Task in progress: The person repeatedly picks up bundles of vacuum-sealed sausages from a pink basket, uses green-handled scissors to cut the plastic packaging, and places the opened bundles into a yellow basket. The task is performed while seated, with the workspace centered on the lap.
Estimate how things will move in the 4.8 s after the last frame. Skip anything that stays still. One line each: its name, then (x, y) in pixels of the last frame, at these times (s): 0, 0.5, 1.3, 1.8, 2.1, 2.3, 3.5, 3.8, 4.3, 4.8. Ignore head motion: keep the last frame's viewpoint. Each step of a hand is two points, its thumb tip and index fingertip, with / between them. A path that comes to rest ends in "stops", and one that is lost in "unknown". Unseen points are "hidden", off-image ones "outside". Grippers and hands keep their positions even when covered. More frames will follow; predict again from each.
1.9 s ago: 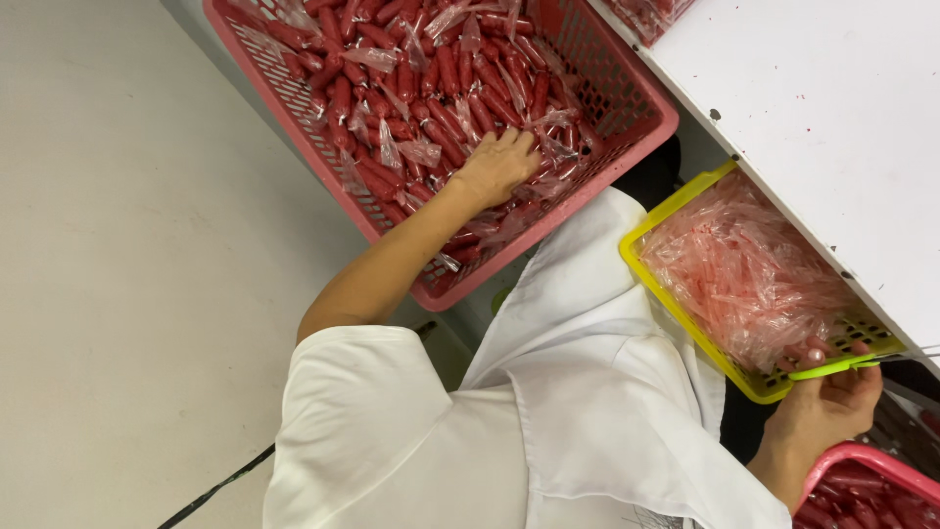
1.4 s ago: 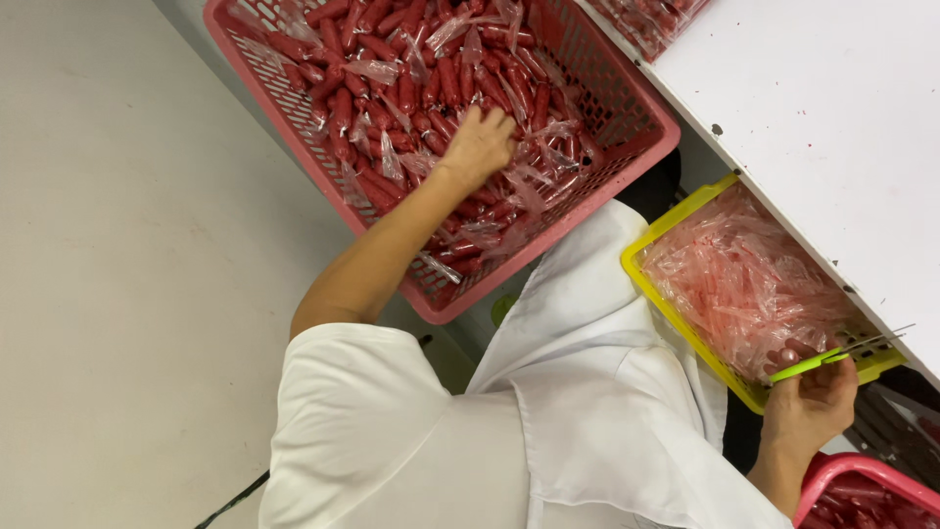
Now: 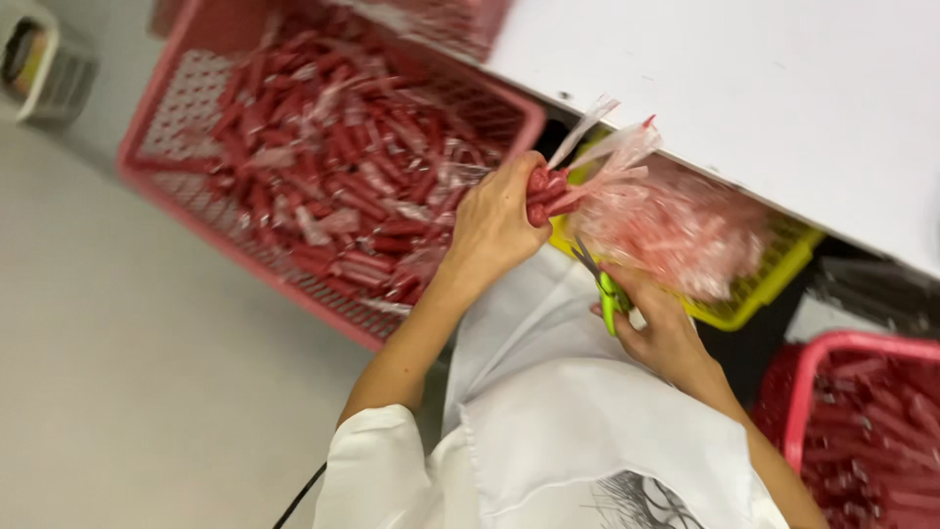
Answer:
green-handled scissors: (602, 282) (687, 301) (679, 292) (673, 299) (679, 292) (678, 302) (673, 297) (684, 296) (676, 300) (727, 334)
bunch of red sausages: (540, 191) (671, 247) (667, 248) (649, 243) (656, 249) (649, 238) (643, 238) (660, 248) (660, 246) (713, 233)
left hand: (541, 217)/(541, 161) (659, 274)/(674, 227) (647, 267)/(662, 230) (622, 259)/(655, 217) (618, 262)/(666, 224) (621, 248)/(658, 210) (650, 261)/(664, 206) (668, 281)/(699, 211) (660, 279)/(692, 208) (731, 236)/(733, 227)
right hand: (596, 313)/(601, 269) (674, 329)/(697, 289) (663, 320)/(685, 280) (661, 327)/(676, 293) (665, 315)/(682, 278) (666, 333)/(682, 297) (659, 330)/(677, 289) (677, 328)/(691, 287) (666, 327)/(681, 293) (699, 347)/(744, 321)

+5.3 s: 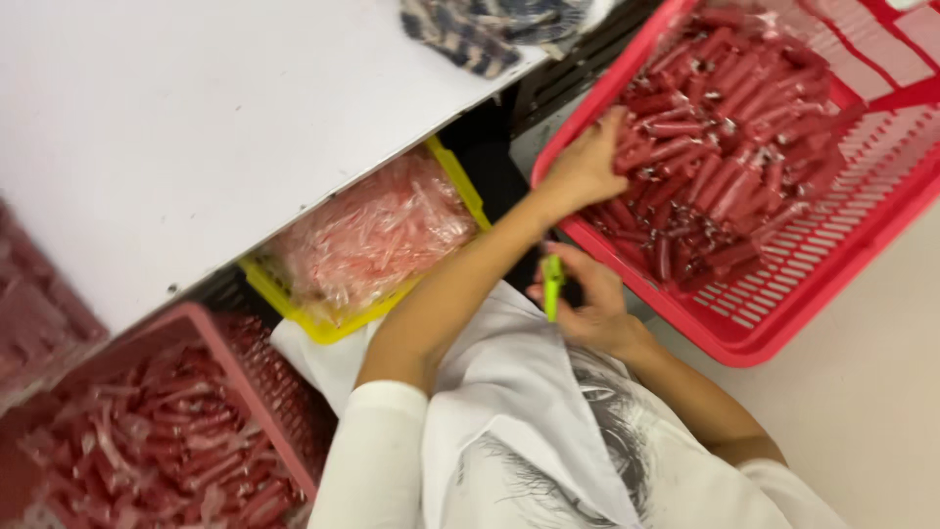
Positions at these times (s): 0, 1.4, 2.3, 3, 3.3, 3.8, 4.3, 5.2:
green-handled scissors: (551, 275) (376, 311) (373, 323) (381, 330) (385, 327) (387, 328) (397, 324) (394, 339)
bunch of red sausages: hidden hidden (102, 471) (137, 483) (181, 467) (106, 477) (255, 391) (150, 455)
left hand: (625, 182)/(625, 110) (244, 485)/(218, 464) (114, 475)/(116, 469) (160, 496)/(150, 486) (190, 499)/(185, 484) (146, 477)/(135, 467) (274, 414)/(249, 395) (181, 477)/(150, 468)
right hand: (531, 289)/(546, 247) (394, 332)/(369, 304) (393, 343)/(364, 317) (406, 341)/(369, 325) (412, 336)/(374, 319) (413, 334)/(377, 320) (423, 332)/(386, 314) (421, 344)/(381, 329)

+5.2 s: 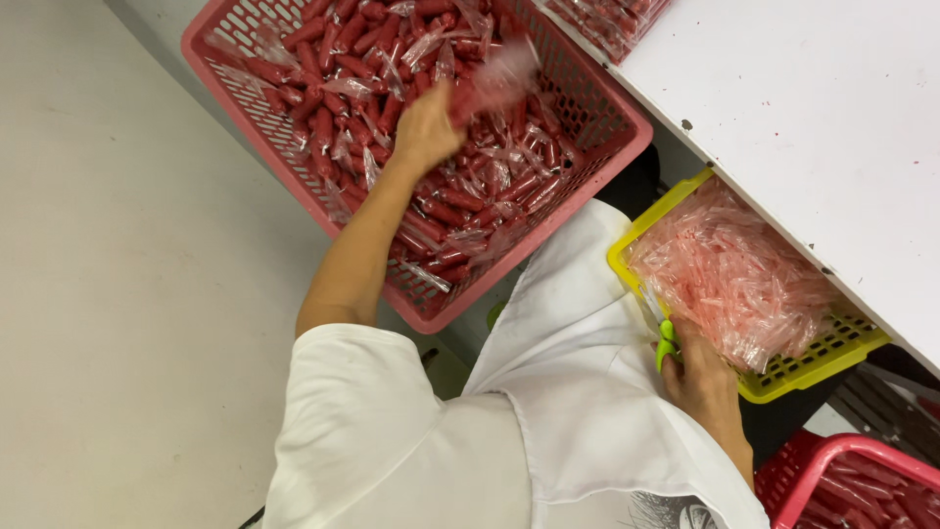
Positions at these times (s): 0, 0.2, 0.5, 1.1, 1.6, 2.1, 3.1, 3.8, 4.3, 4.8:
green-handled scissors: (664, 329) (658, 331) (666, 329) (657, 325) (673, 325) (736, 374) (713, 364) (737, 369) (731, 365) (741, 380)
bunch of red sausages: (466, 100) (441, 38) (455, 96) (457, 120) (581, 195) (757, 319) (724, 296) (742, 310) stops
left hand: (445, 136)/(452, 103) (474, 80)/(452, 23) (429, 111)/(442, 80) (421, 139)/(435, 106) (599, 223)/(602, 190) (763, 351)/(799, 308) (707, 346)/(721, 304) (719, 344)/(740, 309) (718, 368)/(740, 334) (716, 354)/(731, 321)
right hand: (668, 359)/(676, 317) (661, 358)/(669, 318) (668, 360)/(679, 319) (663, 356)/(669, 316) (646, 349)/(674, 312) (710, 393)/(743, 363) (698, 392)/(718, 359) (727, 401)/(745, 358) (721, 394)/(739, 355) (723, 406)/(750, 375)

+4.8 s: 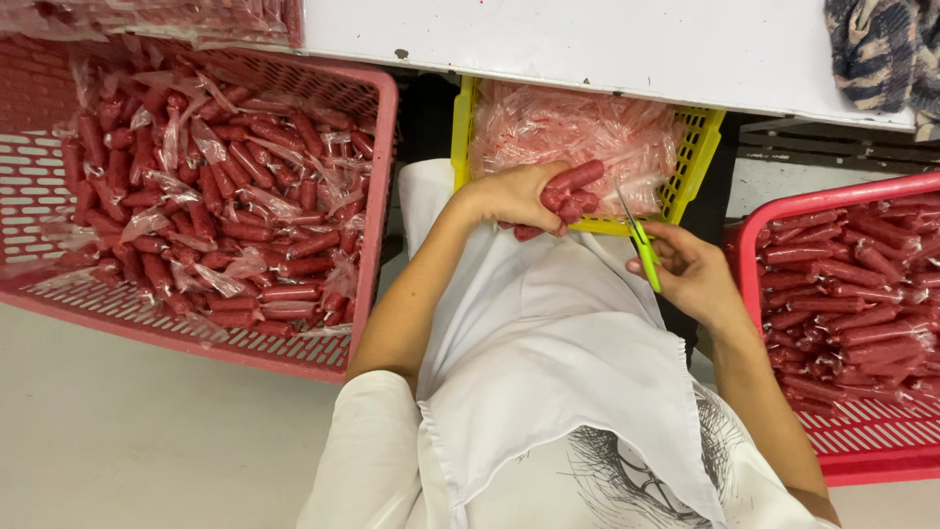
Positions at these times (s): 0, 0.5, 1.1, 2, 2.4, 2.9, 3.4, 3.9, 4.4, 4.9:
green-handled scissors: (637, 235) (632, 245) (630, 251) (631, 239) (634, 240) (631, 263) (605, 240) (577, 214) (536, 231) (542, 230)
bunch of red sausages: (566, 198) (549, 190) (546, 194) (564, 215) (572, 219) (755, 232) hidden hidden hidden hidden
left hand: (564, 249)/(571, 204) (560, 244)/(573, 195) (557, 243)/(570, 196) (567, 257)/(588, 216) (582, 251)/(604, 209) (760, 277)/(769, 239) (828, 270)/(878, 208) (289, 161)/(291, 141) (264, 164)/(185, 149) (225, 180)/(165, 151)
right hand: (637, 269)/(642, 225) (640, 283)/(641, 239) (632, 281)/(632, 240) (627, 271)/(631, 231) (627, 271)/(632, 231) (621, 261)/(623, 243) (626, 270)/(621, 270) (571, 245)/(572, 217) (534, 254)/(533, 228) (542, 255)/(540, 226)

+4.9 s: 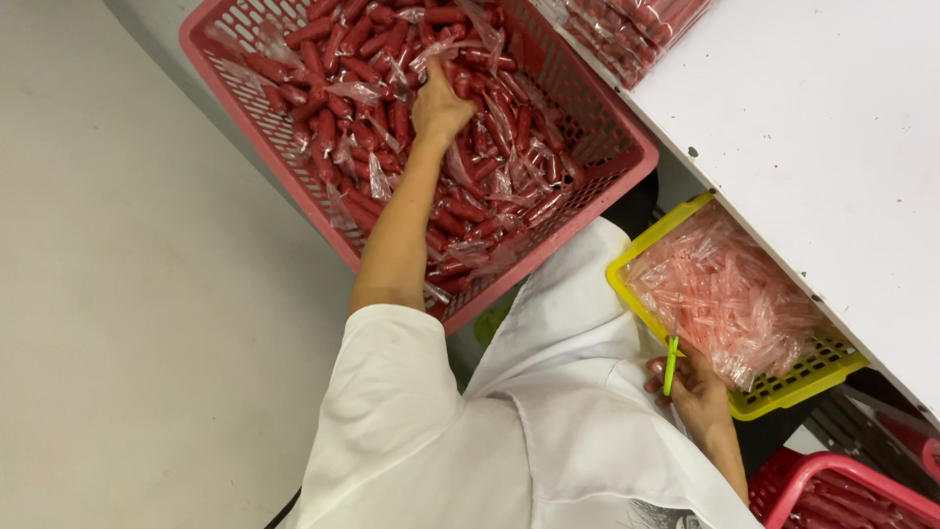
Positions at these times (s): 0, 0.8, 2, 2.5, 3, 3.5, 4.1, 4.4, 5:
green-handled scissors: (673, 347) (729, 365) (720, 370) (720, 364) (766, 374) (762, 371) (748, 371) (751, 385) (735, 398)
bunch of red sausages: (458, 81) (771, 264) (767, 281) (778, 293) (775, 294) (770, 294) (762, 286) (773, 293) hidden
left hand: (464, 117)/(442, 61) (778, 220)/(783, 228) (792, 252)/(779, 248) (806, 264)/(788, 259) (805, 281)/(786, 259) (803, 284)/(792, 265) (786, 260)/(781, 251) (800, 270)/(792, 259) outside
right hand: (661, 366)/(669, 341) (699, 384)/(741, 358) (694, 386)/(725, 367) (696, 383)/(725, 356) (745, 394)/(758, 368) (741, 394)/(754, 370) (722, 391)/(739, 368) (733, 403)/(741, 380) (706, 405)/(708, 389)

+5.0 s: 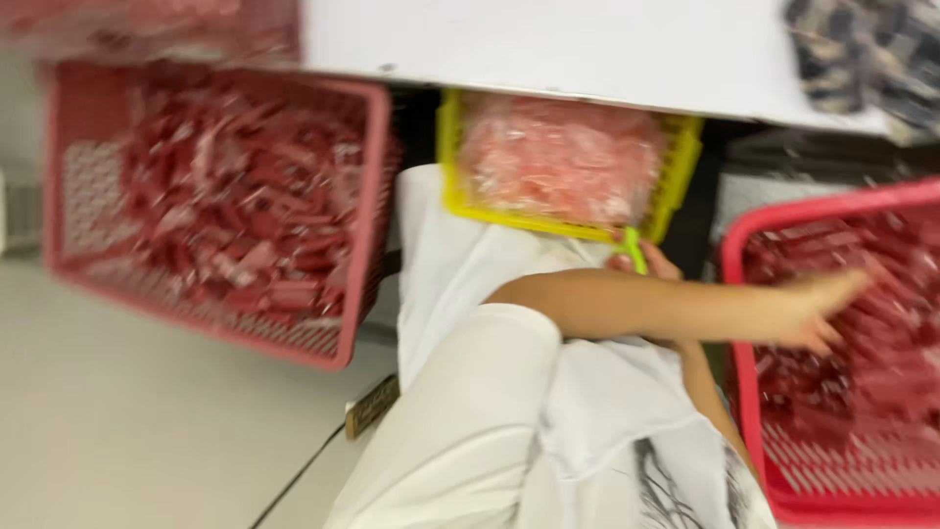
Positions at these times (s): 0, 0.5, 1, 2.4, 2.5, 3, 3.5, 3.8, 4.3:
green-handled scissors: (632, 247) (582, 228) (493, 226) (547, 245) (545, 246) (543, 249) (497, 256) (488, 248) (588, 258)
bunch of red sausages: hidden hidden hidden hidden hidden (364, 190) (325, 198) (388, 198) (530, 213)
left hand: (872, 285)/(868, 277) (433, 132)/(436, 113) (311, 243)/(288, 198) (304, 245)/(311, 245) (265, 223)/(270, 218) (377, 216)/(364, 193) (343, 210)/(335, 169) (424, 245)/(422, 173) (540, 249)/(554, 204)
right hand: (607, 272)/(609, 254) (581, 263)/(584, 247) (488, 256)/(495, 230) (542, 278)/(550, 245) (541, 278)/(550, 245) (538, 279)/(549, 244) (497, 287)/(496, 248) (487, 285)/(483, 234) (584, 295)/(589, 254)

